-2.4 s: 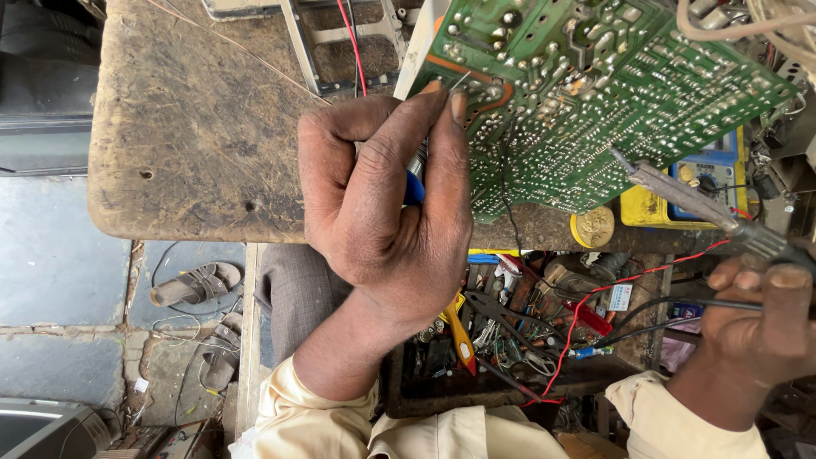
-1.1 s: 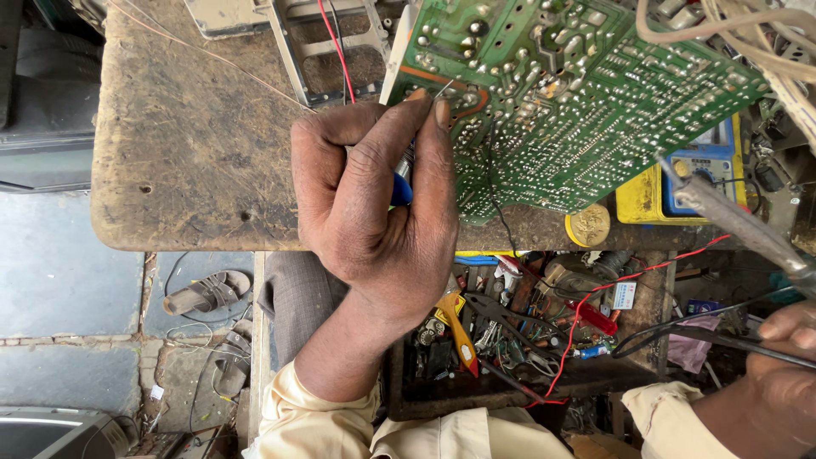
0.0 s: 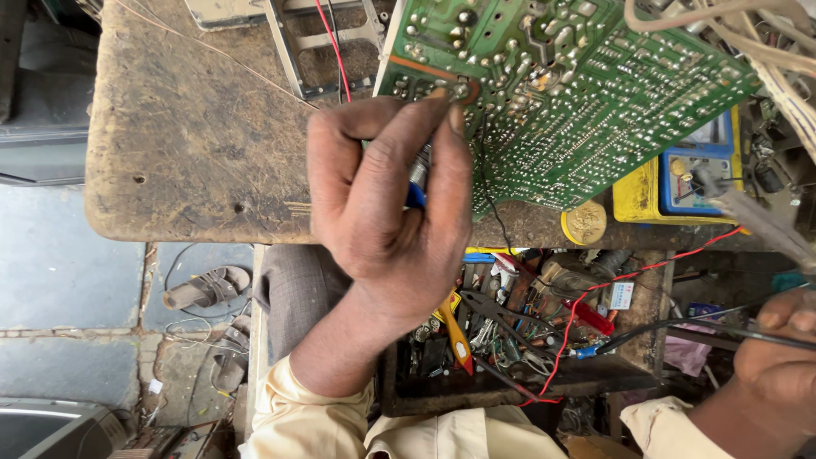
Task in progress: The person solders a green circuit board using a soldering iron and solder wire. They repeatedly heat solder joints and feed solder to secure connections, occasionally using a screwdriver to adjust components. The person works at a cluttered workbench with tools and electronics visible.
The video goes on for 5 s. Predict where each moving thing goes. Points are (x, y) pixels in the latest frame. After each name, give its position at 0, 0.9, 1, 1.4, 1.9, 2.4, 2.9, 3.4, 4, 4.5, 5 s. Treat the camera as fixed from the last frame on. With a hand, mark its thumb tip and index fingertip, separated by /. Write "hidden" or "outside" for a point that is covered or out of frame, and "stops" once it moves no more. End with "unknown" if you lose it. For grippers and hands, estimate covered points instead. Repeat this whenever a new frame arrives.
soldering iron: (784, 238) (748, 279) (757, 292) (774, 299) (741, 275) (742, 253) (757, 266) (737, 241) (742, 245) (765, 230) (791, 241)
blue spool of solder wire: (416, 184) (431, 174) (431, 176) (436, 167) (424, 168) (410, 149) (400, 172) (392, 173) (397, 172) (402, 168) (412, 175)
left hand: (454, 109)/(436, 91) (463, 119)/(451, 106) (464, 115)/(455, 104) (461, 112)/(458, 101) (453, 104)/(453, 94) (443, 86)/(434, 75) (431, 102)/(418, 97) (426, 99)/(406, 94) (428, 99)/(411, 91) (435, 93)/(416, 88) (445, 107)/(431, 98)
right hand: outside/(784, 333) (793, 338)/(771, 341) (785, 338)/(763, 347) (804, 357)/(783, 356) (765, 313)/(759, 309) (773, 319)/(774, 319) (801, 343)/(773, 348) (790, 306)/(784, 304) (793, 311)/(793, 310) outside/(810, 320) outside/(814, 323)

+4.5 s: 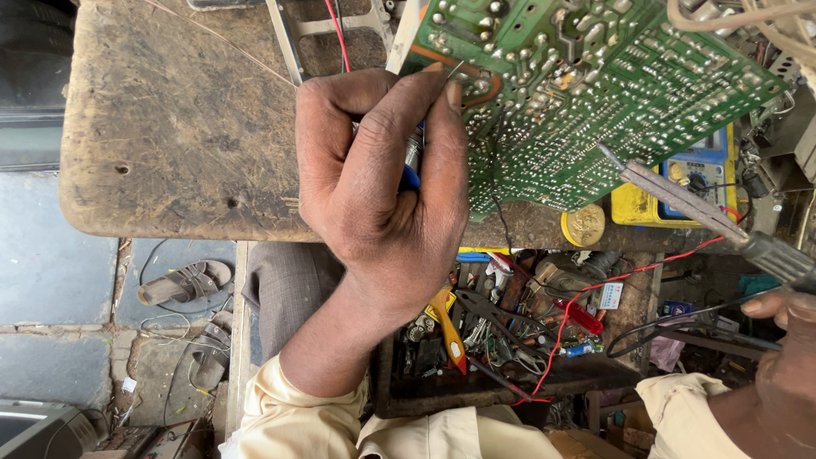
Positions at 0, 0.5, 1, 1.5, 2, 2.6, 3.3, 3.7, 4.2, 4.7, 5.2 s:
soldering iron: (739, 238) (763, 249) (759, 226) (704, 247) (670, 238) (663, 245) (782, 230) (789, 238) (752, 209) (753, 199) (757, 199)
blue spool of solder wire: (412, 163) (423, 171) (455, 198) (449, 173) (476, 191) (481, 189) (483, 205) (491, 175) hidden hidden hidden
left hand: (450, 86)/(433, 79) (460, 101)/(449, 90) (511, 137)/(503, 113) (507, 147)/(505, 132) (513, 148)/(509, 132) (517, 144)/(515, 123) (524, 139)/(518, 119) (550, 158)/(545, 138) (556, 183)/(552, 158) (550, 187)/(549, 158) (547, 187)/(546, 160)
right hand: (786, 333)/(778, 324) (811, 346)/(781, 328) (805, 319)/(774, 314) (760, 309)/(760, 309) (716, 290)/(739, 277) (700, 293)/(718, 286) (796, 342)/(801, 349) outside/(812, 339) outside/(797, 298) outside/(803, 292) outside/(802, 285)

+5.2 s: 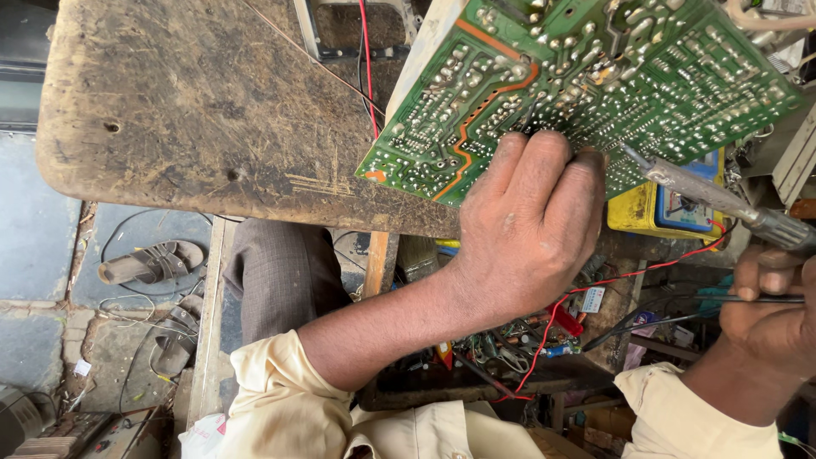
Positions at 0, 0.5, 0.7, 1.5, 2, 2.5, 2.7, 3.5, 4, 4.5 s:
soldering iron: (747, 214) (747, 216) (751, 215) (777, 199) (777, 198) (778, 199) (776, 202) (763, 218) (747, 214) (741, 212)
left hand: (586, 184)/(594, 155) (580, 182)/(586, 157) (580, 185)/(587, 156) (573, 201)/(579, 161) (572, 205)/(580, 161) (576, 201)/(582, 156) (578, 190)/(583, 156) (581, 141)/(574, 136) (565, 124)/(562, 119) (577, 132)/(566, 133)
right hand: (811, 266)/(783, 296) (810, 264)/(784, 288) (809, 266)/(786, 290) outside/(808, 278) outside/(811, 273) outside/(807, 277) outside/(804, 282) outside/(797, 297) (812, 265)/(786, 298) (802, 268)/(784, 292)

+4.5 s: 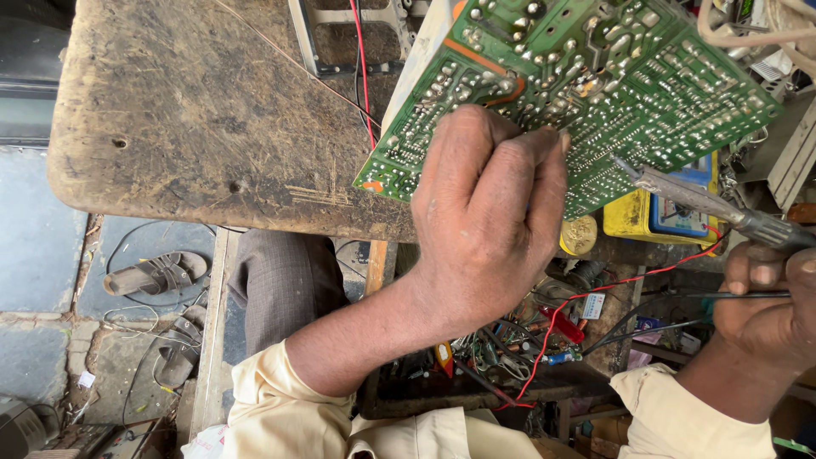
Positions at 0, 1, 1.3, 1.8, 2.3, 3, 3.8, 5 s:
soldering iron: (736, 217) (744, 219) (767, 235) (739, 233) (731, 239) (811, 337) hidden hidden
blue spool of solder wire: hidden hidden (523, 204) hidden hidden (555, 215) hidden (518, 279)
left hand: (558, 141)/(546, 143) (562, 147)/(555, 143) (555, 141)/(549, 136) (591, 174)/(593, 160) (589, 182)/(589, 163) (588, 161)/(591, 170) unknown
right hand: (798, 272)/(782, 296) (802, 275)/(784, 300) (811, 291)/(790, 318) (793, 281)/(791, 278) (783, 296)/(769, 307) (806, 321)/(810, 324) (658, 303)/(655, 302) (507, 343)/(513, 331)

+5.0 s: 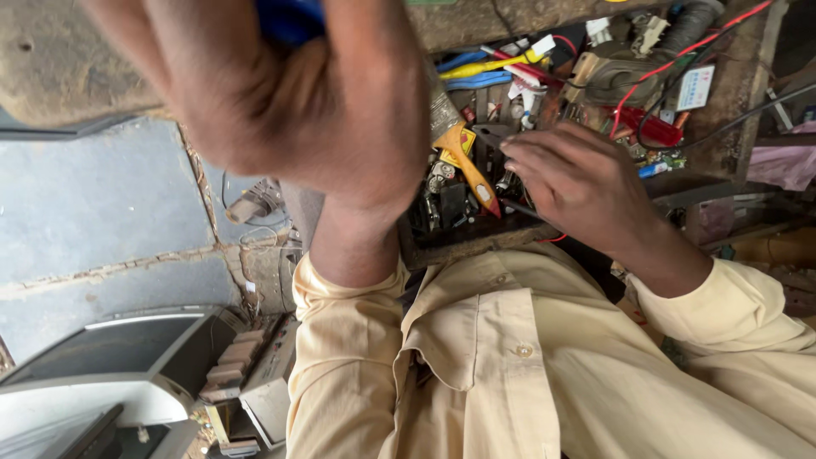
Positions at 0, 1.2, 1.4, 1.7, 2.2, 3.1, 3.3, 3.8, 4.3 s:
blue spool of solder wire: (291, 15) outside (169, 13) (196, 6) (144, 4) (98, 9) (109, 7) (124, 23) (72, 24)
right hand: (517, 162)/(515, 145) outside unknown

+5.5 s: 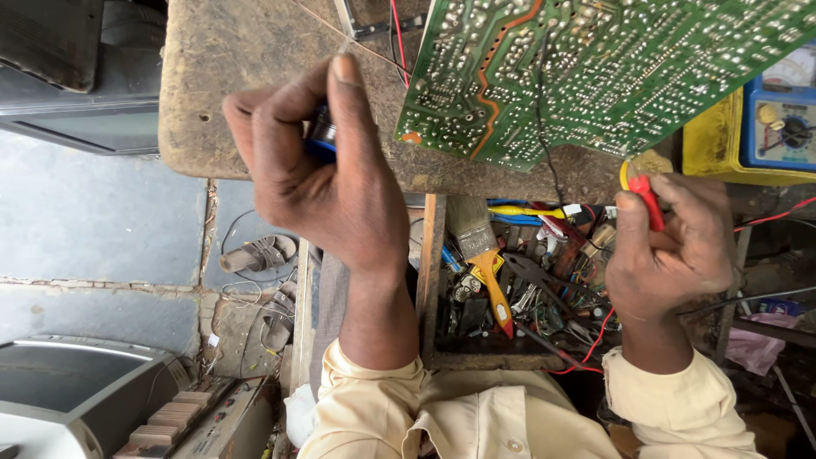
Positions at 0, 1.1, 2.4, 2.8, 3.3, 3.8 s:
blue spool of solder wire: (323, 135) (259, 126) (271, 103) (276, 106) stops
red-handled screwdriver: (644, 196) (666, 176) (632, 179) (643, 179) (644, 172) (635, 163)
left hand: (341, 64)/(349, 89) (267, 56)/(280, 76) (276, 51)/(288, 60) (282, 49)/(294, 62) stops
right hand: (634, 190)/(662, 181) (659, 177)/(681, 166) (627, 176)/(647, 168) (636, 177)/(653, 163) (635, 169)/(654, 158) (625, 159)/(648, 147)

